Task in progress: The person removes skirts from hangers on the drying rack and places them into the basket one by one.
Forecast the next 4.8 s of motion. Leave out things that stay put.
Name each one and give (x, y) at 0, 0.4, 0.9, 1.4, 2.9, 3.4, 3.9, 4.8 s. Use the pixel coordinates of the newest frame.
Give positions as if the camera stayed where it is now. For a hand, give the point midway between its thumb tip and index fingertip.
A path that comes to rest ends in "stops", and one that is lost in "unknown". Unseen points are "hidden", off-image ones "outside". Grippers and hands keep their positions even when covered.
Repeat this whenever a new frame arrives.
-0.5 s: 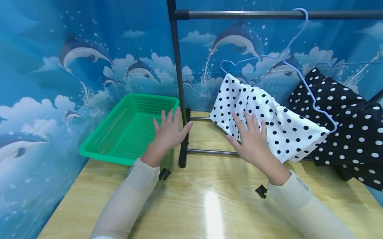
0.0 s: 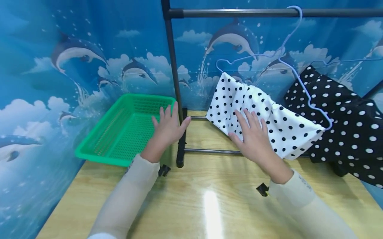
right hand: (233, 122) (235, 117) (238, 113) (245, 110) (273, 96) (285, 91) (296, 87) (299, 87)

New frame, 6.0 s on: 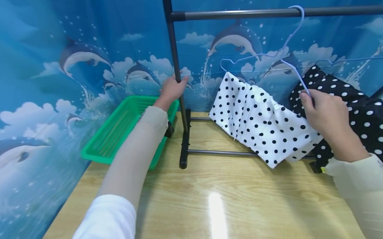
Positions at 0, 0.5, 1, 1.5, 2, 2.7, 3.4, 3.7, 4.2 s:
white skirt with black polka dots: (261, 120) (256, 118) (257, 119) (257, 118) (256, 119) (255, 118) (254, 117) (252, 117) (251, 117)
left hand: (183, 72) (184, 83) (184, 80) (184, 79) (184, 80) (183, 84) stops
right hand: (303, 95) (295, 96) (296, 95) (294, 97) (294, 95) (293, 98) (290, 98) stops

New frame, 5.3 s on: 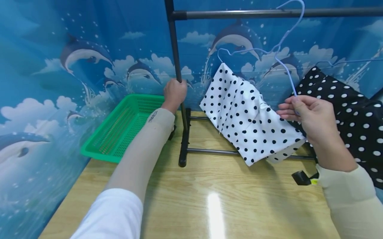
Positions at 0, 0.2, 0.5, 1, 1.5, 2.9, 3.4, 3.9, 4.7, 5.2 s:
white skirt with black polka dots: (246, 116) (246, 115) (244, 114) (243, 118) (240, 120) (232, 125) (231, 126) (231, 127) (230, 128) (225, 129)
lavender wire hanger: (276, 51) (276, 50) (275, 51) (274, 51) (270, 53) (266, 58) (264, 63) (264, 67) (260, 70) (256, 71)
left hand: (183, 84) (183, 84) (182, 84) (182, 84) (182, 84) (183, 85) (183, 85) (183, 84) (183, 84) (180, 74)
right hand: (288, 98) (287, 99) (286, 100) (286, 103) (284, 106) (280, 120) (275, 121) (272, 125) (270, 128) (267, 128)

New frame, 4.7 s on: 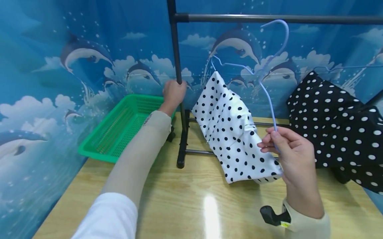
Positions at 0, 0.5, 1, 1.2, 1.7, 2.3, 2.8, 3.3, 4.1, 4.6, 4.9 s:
lavender wire hanger: (260, 74) (257, 74) (261, 72) (263, 72) (264, 71) (263, 71) (266, 70) (271, 71) (271, 73) (273, 73) (276, 74)
left hand: (183, 85) (181, 75) (183, 84) (188, 95) (196, 119) (198, 129) (203, 129) (199, 127) (196, 122) (199, 121) (199, 120)
right hand: (269, 130) (267, 131) (270, 130) (271, 129) (272, 127) (273, 128) (275, 127) (277, 125) (276, 124) (280, 122) (283, 122)

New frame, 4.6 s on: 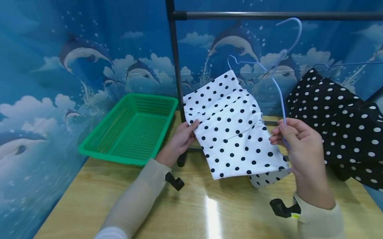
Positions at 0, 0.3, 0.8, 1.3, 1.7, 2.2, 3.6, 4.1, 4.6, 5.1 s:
white skirt with black polka dots: (230, 129) (232, 130) (236, 132) (235, 133) (236, 136) (234, 138) (226, 140) (224, 141) (224, 140) (219, 142)
lavender wire hanger: (272, 72) (275, 72) (284, 72) (287, 74) (288, 76) (286, 79) (283, 83) (279, 85) (274, 85) (267, 88)
left hand: (199, 120) (199, 119) (204, 120) (204, 119) (202, 117) (200, 118) (178, 118) (186, 127) stops
right hand: (280, 121) (283, 120) (289, 121) (292, 121) (294, 121) (293, 123) (292, 124) (289, 127) (285, 128) (279, 129)

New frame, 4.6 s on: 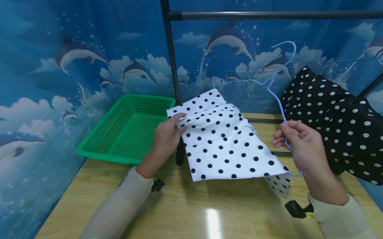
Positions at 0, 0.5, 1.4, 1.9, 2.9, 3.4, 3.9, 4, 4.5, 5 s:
white skirt with black polka dots: (221, 138) (217, 139) (216, 140) (215, 140) (209, 138) (209, 134) stops
lavender wire hanger: (268, 83) (262, 86) (259, 87) (261, 88) (266, 96) (269, 96) (273, 95) (273, 96) stops
left hand: (185, 122) (183, 124) (185, 126) (185, 128) (177, 119) (176, 119) (174, 119) (173, 119) (170, 120) (166, 122)
right hand: (280, 124) (274, 125) (270, 125) (269, 126) (272, 131) (274, 125) (278, 124) (279, 125) (283, 124) (284, 125)

